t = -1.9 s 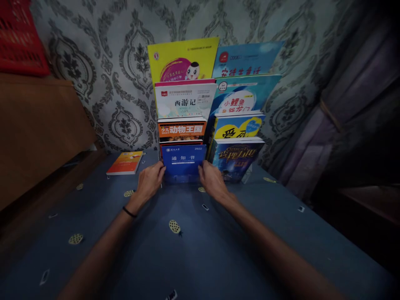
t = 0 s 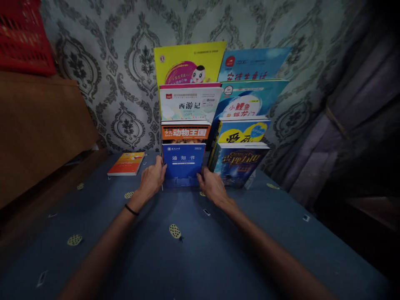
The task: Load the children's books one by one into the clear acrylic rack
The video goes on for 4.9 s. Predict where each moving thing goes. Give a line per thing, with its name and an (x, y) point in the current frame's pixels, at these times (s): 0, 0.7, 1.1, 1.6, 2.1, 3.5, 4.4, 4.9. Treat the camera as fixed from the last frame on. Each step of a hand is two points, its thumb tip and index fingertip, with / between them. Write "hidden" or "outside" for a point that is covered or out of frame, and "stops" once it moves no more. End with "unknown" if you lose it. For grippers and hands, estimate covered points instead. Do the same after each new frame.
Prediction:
left hand: (165, 165)/(162, 164) (168, 165)/(163, 163) (165, 166)/(162, 162) (164, 166)/(162, 163) (165, 166)/(163, 163) (164, 166)/(162, 163) (145, 166)/(144, 164) (145, 170)/(143, 165)
right hand: (199, 175)/(200, 174) (199, 175)/(200, 175) (198, 175)/(200, 176) (200, 174)/(200, 172) (199, 173)/(197, 170) (196, 176)/(196, 170) (186, 182)/(183, 173) (187, 184)/(181, 177)

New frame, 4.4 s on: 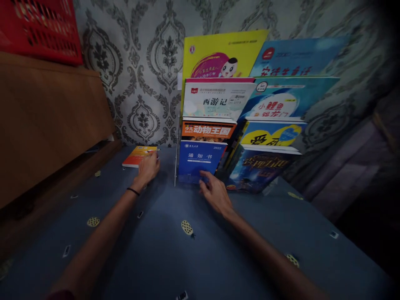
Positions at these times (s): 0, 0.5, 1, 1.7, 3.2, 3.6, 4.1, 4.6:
dark blue notice booklet: (199, 163) (200, 163) (201, 174) stops
orange and yellow storybook: (139, 157) (140, 156) (143, 175) (153, 228) (175, 248) (174, 249) (168, 249) (169, 248)
right hand: (201, 181)/(198, 172) (203, 183)/(196, 175) (192, 198)/(182, 192) (183, 216)/(178, 207) (186, 227)/(185, 208) (186, 227)/(185, 208) (186, 232)/(181, 216) (168, 242)/(167, 217)

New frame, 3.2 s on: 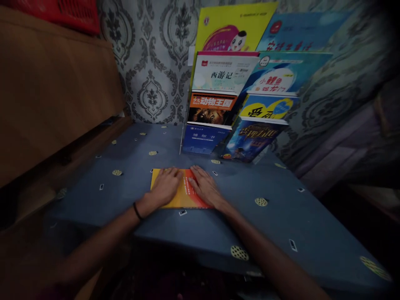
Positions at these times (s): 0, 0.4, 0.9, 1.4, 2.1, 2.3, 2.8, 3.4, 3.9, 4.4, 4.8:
left hand: (177, 179)/(181, 176) (167, 180)/(171, 174) (163, 180)/(165, 173) (162, 180)/(165, 172) (186, 203)/(192, 191) (181, 205)/(184, 192) (168, 205)/(171, 191) (172, 204)/(171, 193) (170, 204)/(181, 192) (167, 199)/(178, 192) (170, 203)/(178, 193)
right hand: (190, 179)/(189, 168) (190, 178)/(189, 168) (189, 180)/(186, 172) (176, 185)/(175, 172) (189, 180)/(185, 171) (189, 180)/(185, 170) (178, 192)/(172, 182) (188, 192)/(186, 175) (191, 187)/(188, 172) (196, 197)/(188, 181) (199, 202)/(187, 188)

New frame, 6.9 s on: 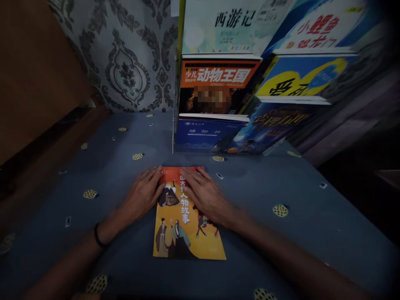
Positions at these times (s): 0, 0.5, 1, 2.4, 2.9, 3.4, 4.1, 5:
orange and yellow storybook: (186, 211) (186, 207) (186, 207) (175, 210) (175, 212) (178, 221) (178, 212) (193, 217)
left hand: (165, 183)/(166, 175) (183, 185)/(186, 175) (201, 226)/(213, 214) (184, 230)/(183, 208) (163, 204)/(155, 187) (174, 186)/(163, 192) (167, 187)/(164, 194) (164, 188)/(169, 179)
right hand: (183, 186)/(176, 173) (203, 173)/(194, 169) (200, 175)/(195, 169) (188, 190)/(183, 176) (195, 207)/(188, 190) (187, 245)/(175, 231) (202, 218)/(193, 198) (181, 204)/(182, 180)

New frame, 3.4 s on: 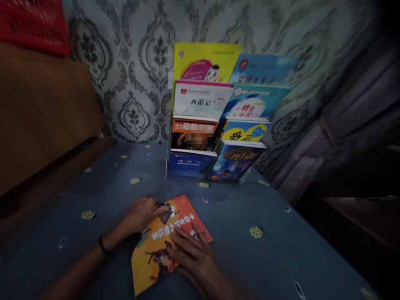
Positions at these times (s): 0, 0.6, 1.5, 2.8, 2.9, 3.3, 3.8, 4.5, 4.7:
orange and yellow storybook: (169, 240) (169, 230) (181, 237) (181, 236) (181, 236) (182, 237) (181, 205) (175, 200) (172, 205)
left hand: (166, 206)/(156, 212) (161, 204)/(157, 213) (158, 206)/(163, 199) (163, 224)/(161, 204) (160, 216)/(157, 199) (165, 197)/(165, 202) (159, 167)/(167, 169) (154, 190)/(159, 187) (154, 209)/(160, 199)
right hand: (176, 265)/(165, 250) (189, 236)/(182, 217) (172, 222)/(173, 202) (189, 218)/(188, 202) (190, 218)/(189, 201) (189, 219)/(195, 193) (203, 178)/(195, 179) (196, 204)/(190, 193) (196, 215)/(186, 203)

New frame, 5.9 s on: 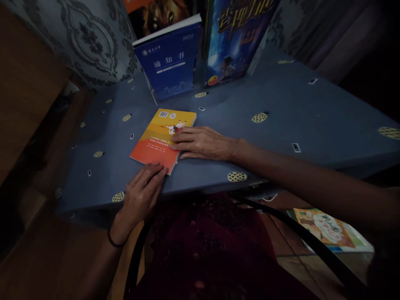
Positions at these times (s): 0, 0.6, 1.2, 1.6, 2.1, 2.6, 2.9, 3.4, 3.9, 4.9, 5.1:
orange and yellow storybook: (164, 140) (164, 138) (163, 140) (164, 139) (167, 140) (166, 140) (170, 140) (172, 137) (173, 136) (166, 137) (165, 138)
left hand: (160, 179)/(171, 168) (156, 180)/(172, 168) (140, 176)/(151, 165) (128, 168)/(138, 159) (155, 126)/(160, 120) (161, 115)/(166, 111) (171, 116)/(177, 111) (181, 117)/(197, 112) (183, 124)/(199, 117) (155, 168)/(179, 156) (150, 172)/(170, 164)
right hand: (178, 159)/(169, 154) (173, 172)/(169, 170) (173, 173)/(166, 173) (173, 174)/(167, 173) (176, 174)/(171, 173) (181, 159)/(179, 161) (183, 159)/(183, 162) (183, 160)/(182, 162) (184, 156)/(182, 161) (187, 140)/(178, 141) (183, 158)/(174, 157)

